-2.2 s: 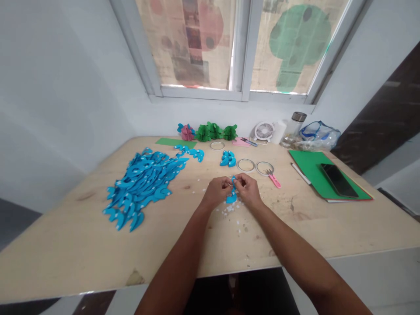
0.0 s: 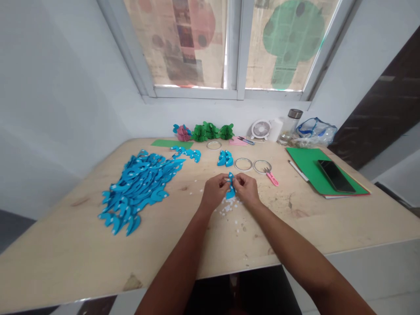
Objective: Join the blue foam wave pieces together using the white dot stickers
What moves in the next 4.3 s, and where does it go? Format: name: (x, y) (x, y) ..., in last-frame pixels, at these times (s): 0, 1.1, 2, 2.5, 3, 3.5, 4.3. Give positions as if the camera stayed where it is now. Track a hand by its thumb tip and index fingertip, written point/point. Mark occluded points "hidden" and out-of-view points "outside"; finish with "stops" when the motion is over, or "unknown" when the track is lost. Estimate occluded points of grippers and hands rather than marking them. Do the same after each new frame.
blue foam wave piece: (231, 187) (231, 188) (225, 180) (227, 177) stops

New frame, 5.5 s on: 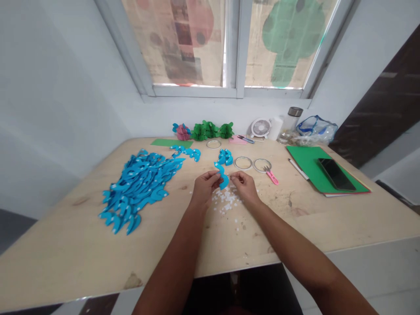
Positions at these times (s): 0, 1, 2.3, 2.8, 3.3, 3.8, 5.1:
blue foam wave piece: (223, 177) (226, 179) (228, 184) stops
left hand: (223, 176)/(221, 175) (226, 179)/(227, 177) (227, 179)/(229, 179) (227, 178)/(231, 180) (228, 178)/(230, 181) (228, 178)/(231, 181) (224, 176)/(223, 177)

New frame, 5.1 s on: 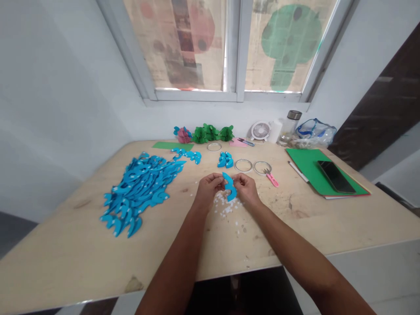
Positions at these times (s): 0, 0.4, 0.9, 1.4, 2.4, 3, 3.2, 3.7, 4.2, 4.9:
blue foam wave piece: hidden hidden hidden hidden hidden hidden hidden hidden (165, 195) (214, 173)
left hand: (224, 179)/(224, 180) (224, 179)/(223, 179) (222, 180)/(223, 180) (226, 181)/(225, 180) (224, 179)/(222, 179) (229, 183)/(227, 182) (223, 181)/(224, 178) (169, 190)/(170, 190) (164, 200)/(162, 198) (213, 178)/(211, 175)

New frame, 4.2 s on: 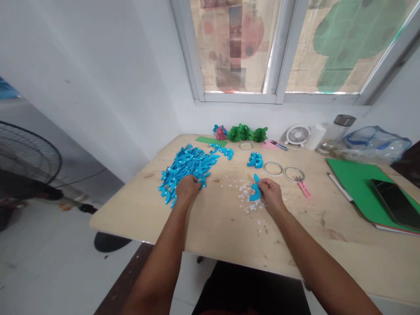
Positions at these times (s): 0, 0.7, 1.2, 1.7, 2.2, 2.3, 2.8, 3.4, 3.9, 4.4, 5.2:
blue foam wave piece: (201, 181) (244, 170) (254, 182) (253, 187) (253, 190) (253, 190) (253, 190) (250, 181) (256, 187) stops
left hand: (199, 185)/(198, 183) (242, 174)/(241, 171) (250, 182)/(254, 183) (253, 179)/(254, 183) (256, 187)/(257, 184) (256, 187)/(256, 183) (254, 186)/(255, 188) (249, 181)/(247, 180) (254, 184)/(252, 185) stops
right hand: (257, 183)/(257, 185) (258, 182)/(258, 182) (264, 177)/(264, 178) (266, 176)/(265, 179) (264, 178)/(264, 181) (264, 178)/(263, 180) (263, 179)/(263, 180) stops

